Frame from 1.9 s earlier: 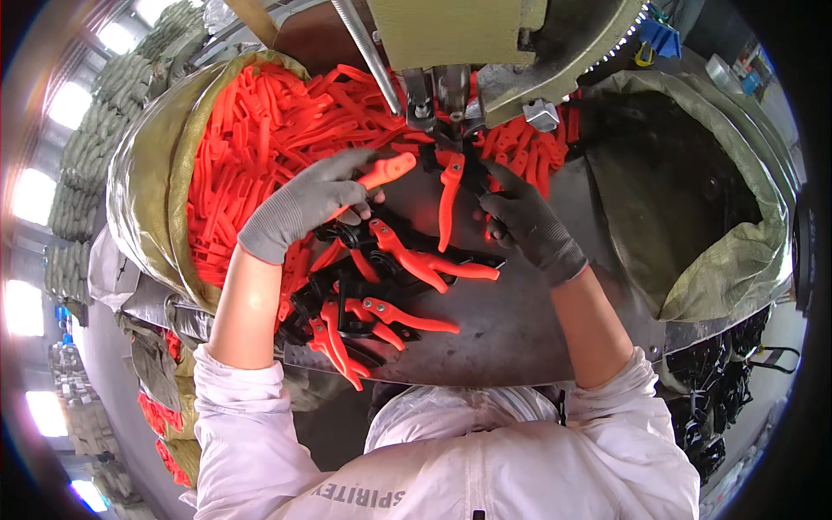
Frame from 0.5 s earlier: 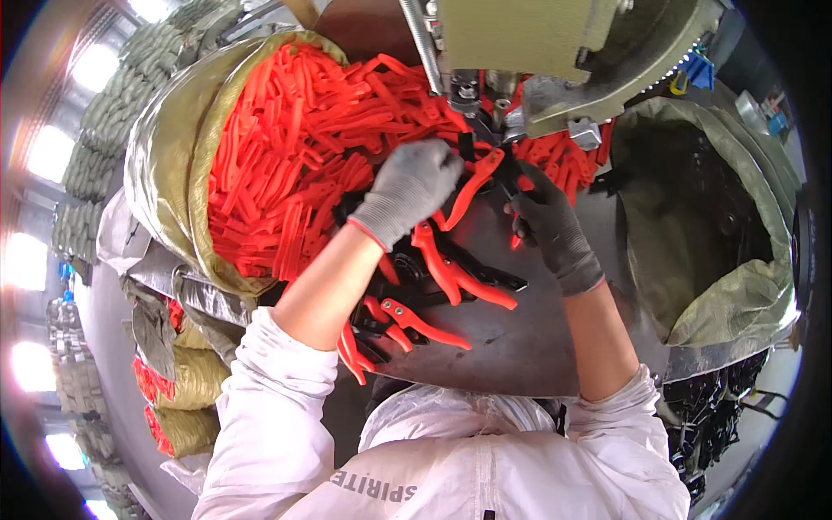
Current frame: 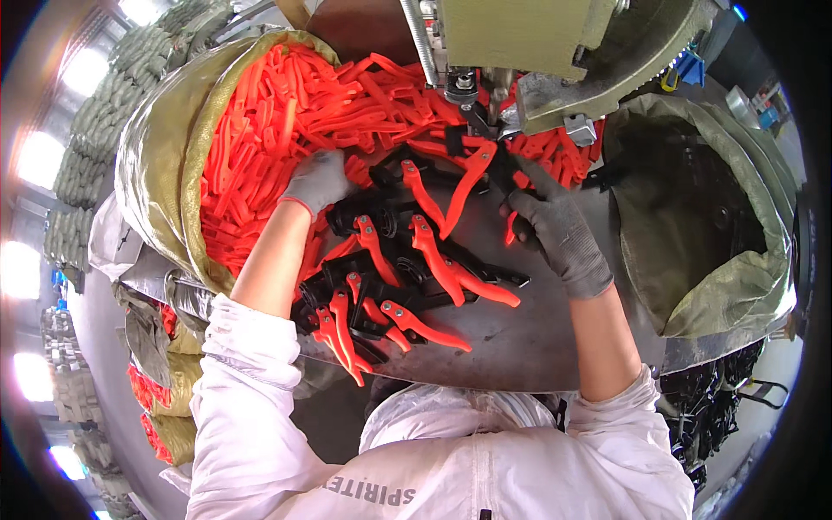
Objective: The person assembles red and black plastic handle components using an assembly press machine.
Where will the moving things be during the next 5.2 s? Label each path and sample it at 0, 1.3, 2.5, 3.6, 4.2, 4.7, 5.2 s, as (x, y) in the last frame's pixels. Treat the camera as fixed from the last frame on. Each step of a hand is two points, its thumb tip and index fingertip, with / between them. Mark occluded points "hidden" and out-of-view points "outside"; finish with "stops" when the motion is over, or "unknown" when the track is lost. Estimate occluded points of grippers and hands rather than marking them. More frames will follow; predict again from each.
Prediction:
red plastic handle: (468, 185) hidden (423, 192) stops
black plastic frame: (498, 159) hidden (375, 162) stops
red plastic handle: (354, 169) (494, 177) (490, 195) (399, 276) stops
black plastic frame: hidden (546, 158) (499, 172) hidden hidden hidden (443, 273)
red plastic handle: hidden hidden hidden (433, 172) (461, 181) (459, 181) (466, 188)
black plastic frame: hidden hidden hidden (635, 164) (513, 158) (502, 157) (499, 165)
left hand: (355, 188)/(339, 167) (473, 160)/(475, 175) (312, 222)/(304, 209) (441, 175)/(431, 183) (475, 158)/(478, 170) (479, 162)/(482, 173) (317, 163)/(310, 159)
right hand: (517, 197)/(518, 163) (557, 182)/(557, 154) (498, 189)/(500, 157) (628, 173)/(629, 166) (519, 192)/(522, 154) (513, 191)/(509, 149) (506, 197)/(505, 159)

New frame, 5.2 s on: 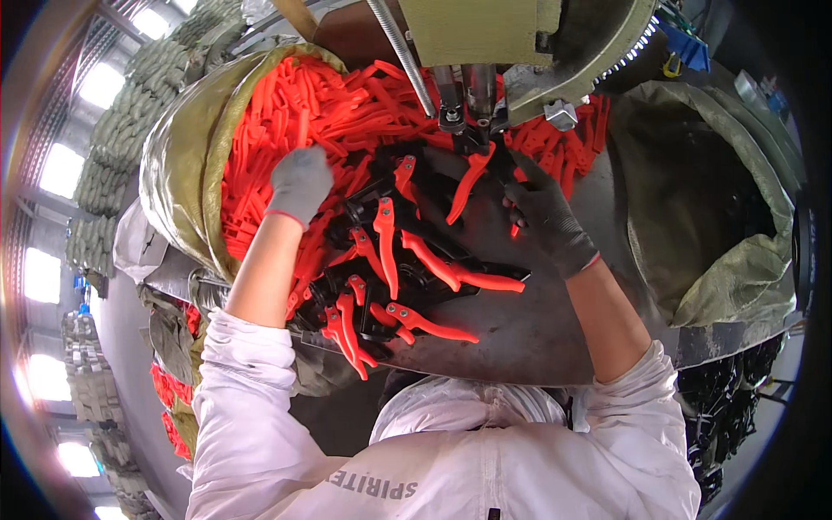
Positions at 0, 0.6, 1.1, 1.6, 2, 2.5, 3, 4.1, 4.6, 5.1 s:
red plastic handle: (468, 183) (468, 193) (399, 193) (399, 193) (399, 193) (399, 193) (399, 193) hidden hidden hidden
black plastic frame: (499, 160) (497, 169) (427, 182) (427, 182) (427, 182) (427, 182) (427, 182) hidden hidden hidden
red plastic handle: hidden (361, 145) (456, 179) (462, 175) (466, 177) (470, 172) (473, 190) hidden hidden hidden
black plastic frame: hidden hidden hidden (558, 153) (500, 159) (507, 153) (502, 166) hidden hidden hidden
bunch of red and black handle assemblies: (397, 266) (397, 266) (397, 266) (397, 266) (397, 266) (397, 266) (360, 290) (336, 256) (346, 257) (353, 239)
left hand: (330, 166)/(324, 163) (358, 164)/(344, 150) (456, 194)/(450, 187) (474, 157)/(478, 167) (472, 169)/(475, 172) (255, 287)/(263, 284) (333, 326)/(336, 319) (351, 276)/(355, 254) (393, 295)/(369, 271) (402, 313)/(361, 274)
right hand: (509, 191)/(508, 154) (508, 199)/(508, 169) (591, 165)/(597, 145) (570, 169)/(567, 145) (503, 182)/(503, 150) (513, 178)/(515, 145) (511, 187)/(507, 166) (403, 224)/(389, 175) (403, 260)/(390, 210) (403, 227)/(404, 187)

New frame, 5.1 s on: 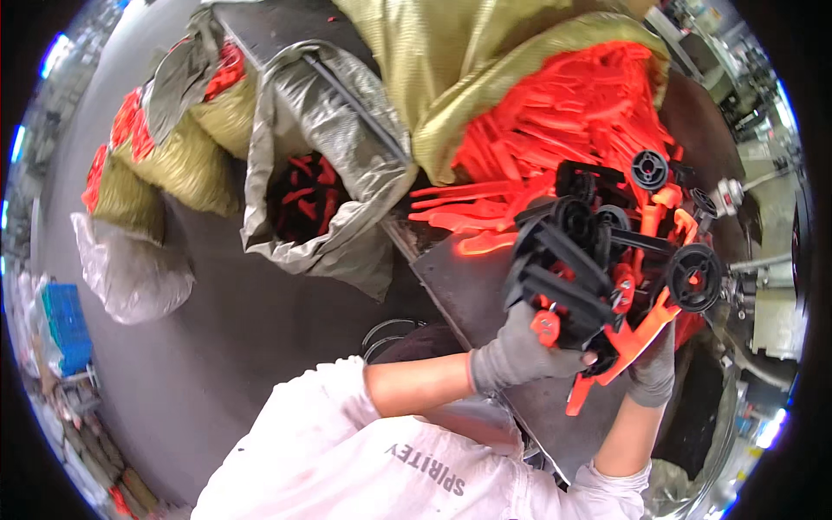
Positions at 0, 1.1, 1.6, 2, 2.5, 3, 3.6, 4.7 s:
bunch of red and black handle assemblies: (605, 266) (280, 183) (289, 204) (289, 204) (289, 204) (289, 204) hidden hidden
red and black handle assembly: hidden (564, 195) (569, 192) (630, 336) (628, 339) (299, 197) hidden hidden
red and black handle assembly: hidden (539, 292) (539, 292) (580, 295) (629, 277) (275, 191) hidden hidden
red plastic handle: hidden (510, 241) (510, 241) (510, 241) (510, 241) (510, 241) (520, 263) (649, 291)
left hand: (586, 364)/(594, 307) (298, 190)/(317, 183) (223, 236)/(216, 233) (243, 232)/(250, 228) (262, 235)/(253, 208) (318, 293)/(318, 274) (511, 259)/(522, 245) (672, 292)/(656, 290)
right hand: (640, 307)/(647, 270) (305, 222)/(310, 191) (576, 199)/(598, 151) (626, 290)/(618, 247) (623, 290)/(626, 265) (367, 221)/(367, 194) (630, 395)/(638, 380) (673, 348)/(678, 324)

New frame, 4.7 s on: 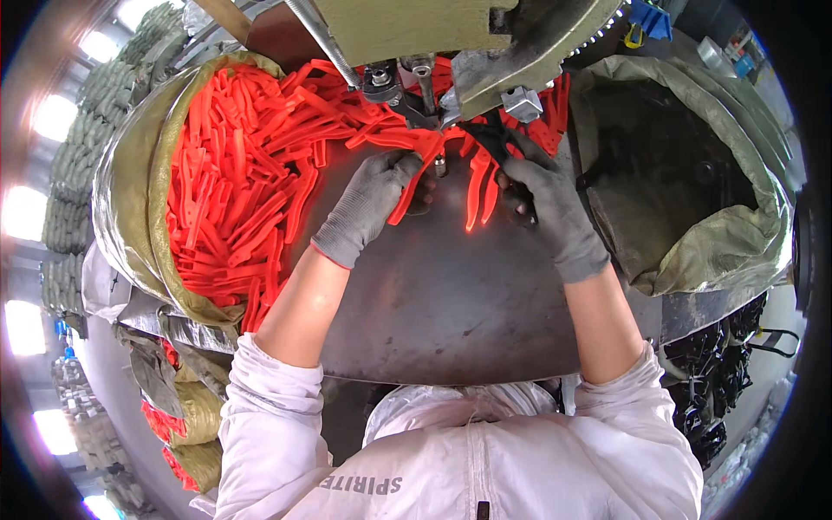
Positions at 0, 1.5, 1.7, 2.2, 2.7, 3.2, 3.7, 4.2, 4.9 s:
red plastic handle: (413, 179) (422, 184) (427, 195) (417, 245) (390, 263) stops
black plastic frame: (489, 140) (457, 153) (455, 164) (468, 195) (405, 241) stops
red plastic handle: hidden (353, 175) (391, 198) (443, 178) (416, 177) (417, 173) (419, 186) (420, 193) (426, 200)
black plastic frame: hidden hidden hidden hidden (559, 140) (463, 149) (456, 157) (455, 163) (459, 174)
red plastic handle: hidden hidden (375, 205) (410, 187) (394, 169) (401, 153) (316, 190) (305, 220) (400, 189)
red plastic handle: hidden hidden (360, 207) (393, 194) hidden hidden hidden hidden (371, 207)
left hand: (424, 151)/(432, 160) (363, 193)/(355, 178) (393, 215)/(389, 207) (433, 211)/(435, 193) (416, 177)/(423, 166) (427, 169)/(433, 165) (313, 202)/(295, 186) (322, 228)/(298, 221) (405, 207)/(375, 188)
right hand: (516, 168)/(506, 136) (477, 189)/(473, 153) (475, 194)/(470, 159) (466, 205)/(456, 167) (563, 163)/(556, 149) (471, 179)/(467, 145) (474, 186)/(473, 148) (475, 189)/(471, 156) (467, 201)/(468, 167)

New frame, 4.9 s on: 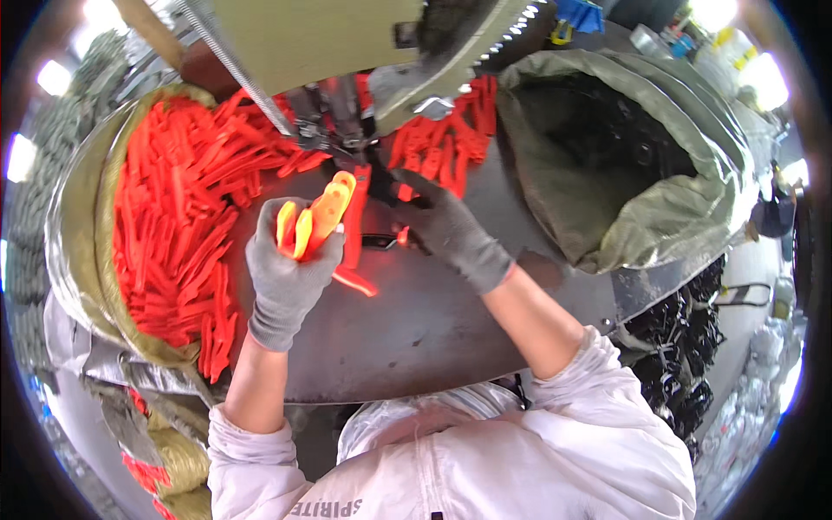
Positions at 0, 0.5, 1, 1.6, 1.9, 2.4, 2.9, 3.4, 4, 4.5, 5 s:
red plastic handle: (355, 218) (301, 307) stops
black plastic frame: (387, 188) (347, 276) stops
red plastic handle: (329, 211) (321, 228) (338, 203) (334, 201) (333, 199) (337, 201) (344, 211) (352, 218) hidden hidden hidden
black plastic frame: hidden (584, 138) (575, 124) (414, 149) (404, 159) (399, 153) (389, 170) (393, 176) (336, 266) stops
red plastic handle: (303, 231) (301, 224) (309, 188) (304, 177) (300, 176) (308, 179) (286, 197) (292, 210) (350, 201) (344, 193) (324, 212)
black plastic frame: hidden hidden hidden hidden hidden hidden hidden hidden hidden (500, 110) (357, 180)
left hand: (336, 227)/(305, 212) (327, 239)/(303, 226) (340, 192)/(341, 174) (353, 180)/(356, 170) (352, 181)/(354, 172) (353, 182)/(350, 171) (323, 199)/(319, 198) (313, 210)/(316, 215) (353, 202)/(354, 205) (351, 174)/(363, 182) (361, 180)/(369, 192)
right hand: (398, 214)/(397, 180) (570, 118)/(581, 125) (565, 156)/(564, 142) (428, 175)/(427, 145) (417, 191)/(411, 157) (410, 188)/(406, 151) (396, 198)/(393, 162) (404, 204)/(399, 177) (469, 156)/(445, 139) (514, 142)/(512, 128) (399, 190)/(389, 159)

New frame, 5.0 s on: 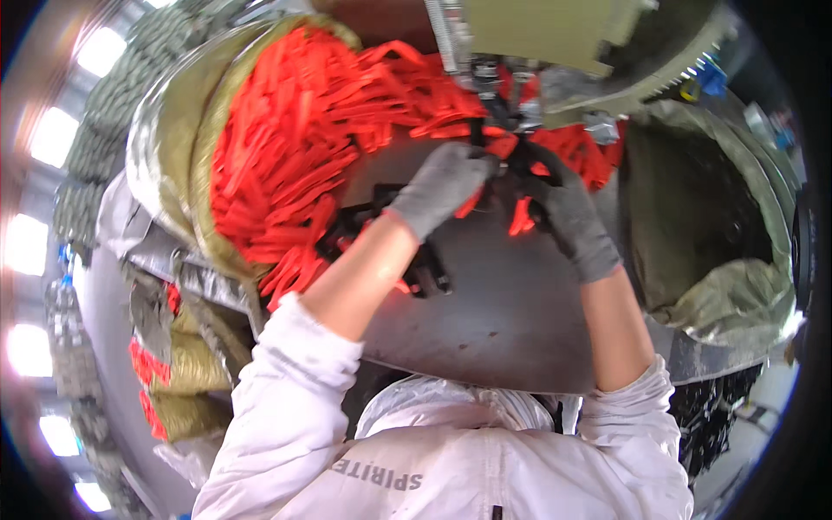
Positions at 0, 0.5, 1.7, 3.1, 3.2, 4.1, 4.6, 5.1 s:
red plastic handle: (481, 175) (483, 176) (411, 246) stops
black plastic frame: (523, 159) (507, 160) (469, 221) stops
red plastic handle: hidden hidden (466, 168) (486, 192) (487, 192) (415, 250) stops
black plastic frame: hidden hidden (713, 213) (516, 169) (516, 172) (450, 252) stops
red plastic handle: hidden hidden hidden (343, 158) (391, 160) (457, 173) (477, 171) (486, 168)
black plastic frame: hidden hidden hidden hidden hidden (709, 228) (532, 154) (527, 153)
left hand: (495, 164)/(497, 178) (327, 219)/(310, 211) (462, 176)/(461, 182) (360, 168)/(354, 147) (405, 184)/(405, 148) (461, 170)/(464, 173) (495, 153)/(497, 161) (496, 161)/(498, 172)
right hand: (529, 185)/(524, 154) (533, 181)/(534, 148) (702, 217)/(708, 209) (527, 200)/(527, 168) (522, 200)/(523, 169) (701, 230)/(702, 215) (537, 167)/(532, 139) (521, 162)/(520, 139)

